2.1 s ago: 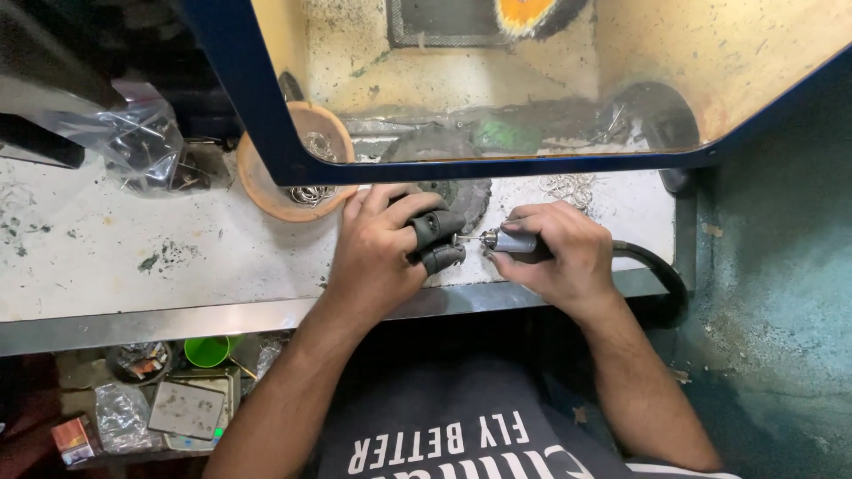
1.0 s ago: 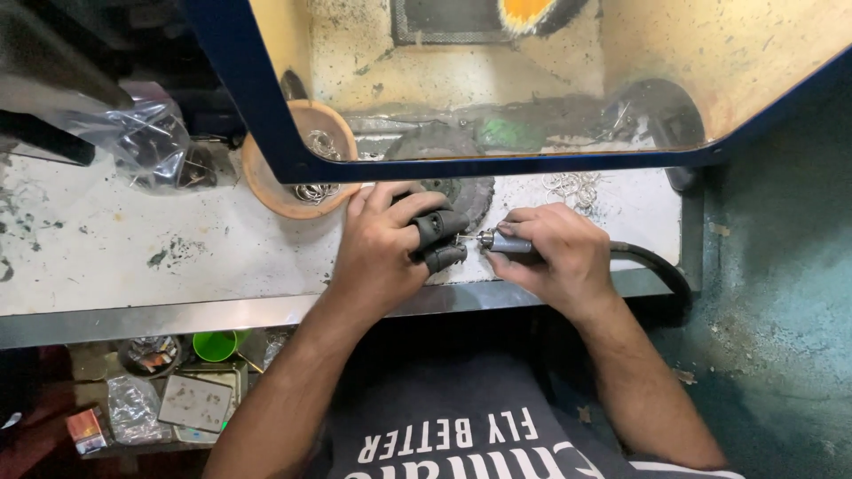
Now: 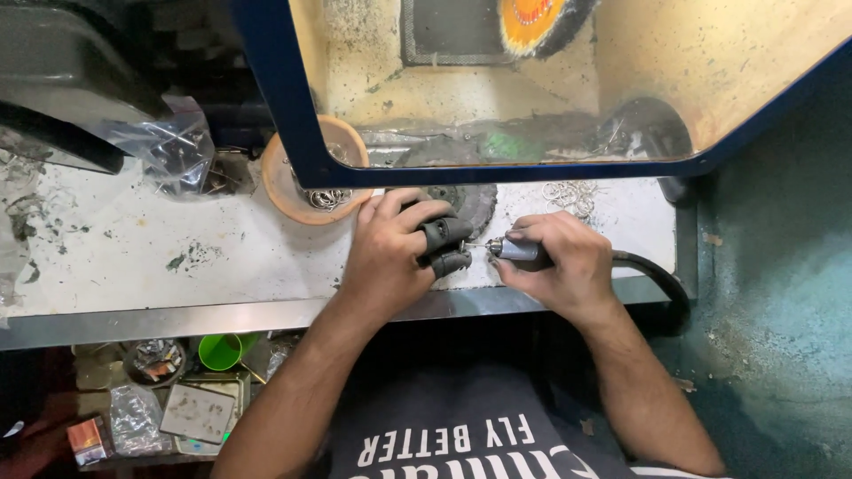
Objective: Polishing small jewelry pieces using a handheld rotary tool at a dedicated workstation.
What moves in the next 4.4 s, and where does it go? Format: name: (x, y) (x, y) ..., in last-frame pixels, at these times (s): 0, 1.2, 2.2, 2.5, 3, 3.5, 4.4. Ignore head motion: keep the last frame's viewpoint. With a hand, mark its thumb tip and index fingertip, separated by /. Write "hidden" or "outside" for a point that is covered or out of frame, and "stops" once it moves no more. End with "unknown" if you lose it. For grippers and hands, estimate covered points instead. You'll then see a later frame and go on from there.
grey handheld rotary tool: (520, 250) (515, 250) (571, 255) (569, 256) (569, 258) (578, 263) (561, 269)
left hand: (467, 260)/(453, 236) (465, 258)/(452, 236) (447, 252)/(437, 243) (450, 263)/(436, 245) (330, 214)/(298, 185) (342, 293)/(352, 257) (369, 282)/(365, 267)
right hand: (495, 256)/(517, 240) (493, 256)/(510, 243) (540, 249)/(577, 250) (541, 248)/(577, 248) (548, 260)/(579, 243) (555, 260)/(580, 252) (541, 267)/(566, 252)

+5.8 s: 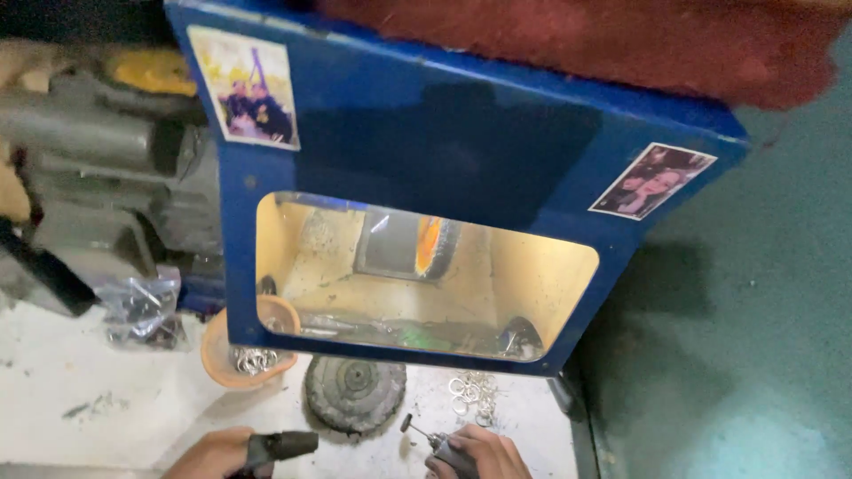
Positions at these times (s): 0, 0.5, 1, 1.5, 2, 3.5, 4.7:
grey handheld rotary tool: (453, 455) (453, 455) (457, 443) (456, 447) (460, 465) (495, 407) (427, 395)
left hand: outside outside/(307, 455) outside outside/(294, 467) outside/(297, 436) (324, 476)/(329, 435) (334, 437)/(337, 422)
right hand: (430, 462)/(450, 440) (427, 464)/(452, 439) (435, 443)/(458, 433) (428, 451)/(459, 433) (431, 456)/(453, 431) (476, 411)/(485, 390) (391, 418)/(421, 384)

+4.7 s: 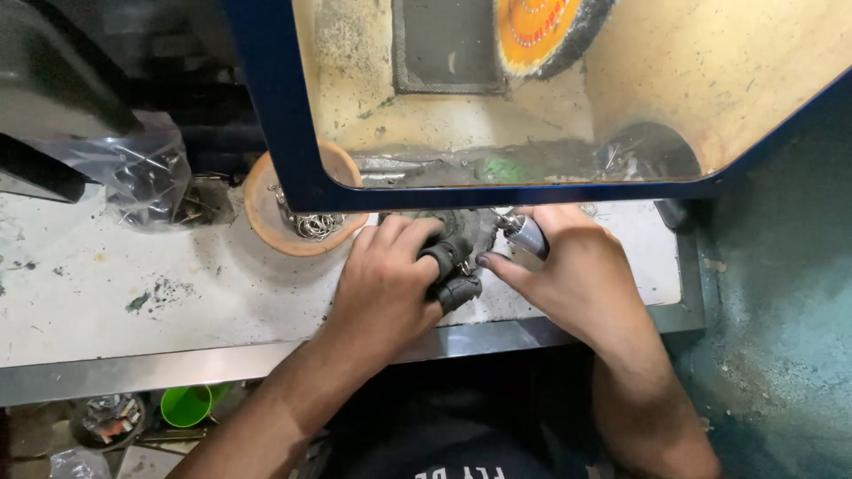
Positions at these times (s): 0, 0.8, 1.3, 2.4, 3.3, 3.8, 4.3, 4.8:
grey handheld rotary tool: (527, 236) (567, 231) (546, 222) (542, 276) (523, 276) stops
left hand: (431, 292)/(431, 277) (464, 302)/(438, 275) (463, 289)/(438, 274) (428, 282)/(439, 278) (425, 295)/(432, 288) (440, 293)/(436, 285) (465, 292)/(445, 269) (446, 289)/(434, 280)
right hand: (488, 265)/(517, 224) (546, 239)/(572, 221) (534, 225)/(562, 211) (520, 278)/(541, 259) (500, 284)/(516, 262) stops

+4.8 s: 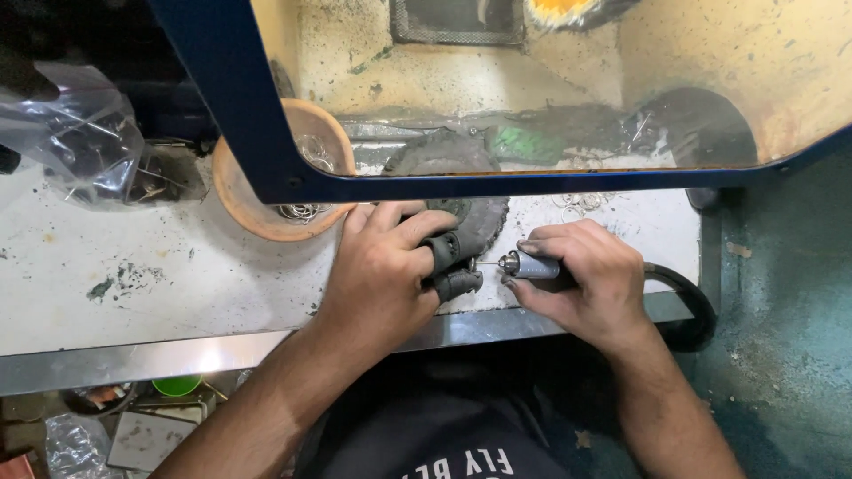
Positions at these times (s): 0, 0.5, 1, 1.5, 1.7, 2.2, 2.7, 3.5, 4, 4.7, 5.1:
left hand: (449, 275)/(437, 265) (474, 279)/(452, 254) (476, 281)/(458, 251) (469, 281)/(454, 257) (472, 280)/(456, 254) (450, 274)/(444, 260) (474, 280)/(454, 255) (456, 274)/(449, 258) (476, 283)/(462, 254) stops

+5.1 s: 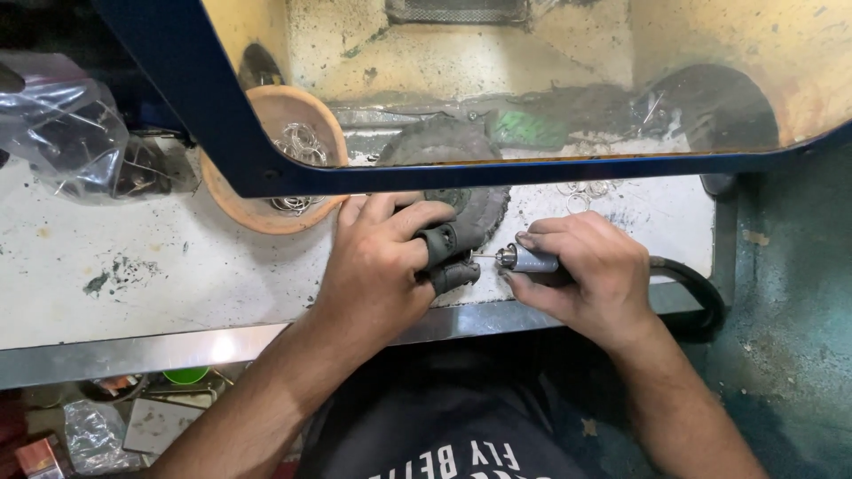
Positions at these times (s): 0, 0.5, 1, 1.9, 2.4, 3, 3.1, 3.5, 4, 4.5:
grey handheld rotary tool: (534, 259) (578, 254) (583, 244) (591, 256) (617, 275) (660, 177) (660, 180) (672, 187) (692, 189) (693, 186)
left hand: (475, 274)/(455, 246) (470, 270)/(432, 261) (482, 275)/(435, 248) (301, 239)/(256, 206) (413, 309)/(437, 283) (394, 317)/(423, 304) (396, 315)/(426, 301) (408, 309)/(448, 297) (394, 315)/(431, 298) (403, 313)/(431, 292)
right hand: (506, 273)/(525, 240) (538, 259)/(578, 239) (557, 239)/(591, 232) (568, 253)/(595, 236) (582, 272)/(622, 256) (639, 177)/(655, 129) (638, 183)/(651, 135) (638, 190)/(658, 162) (655, 194)/(681, 158) (652, 191)/(675, 153)

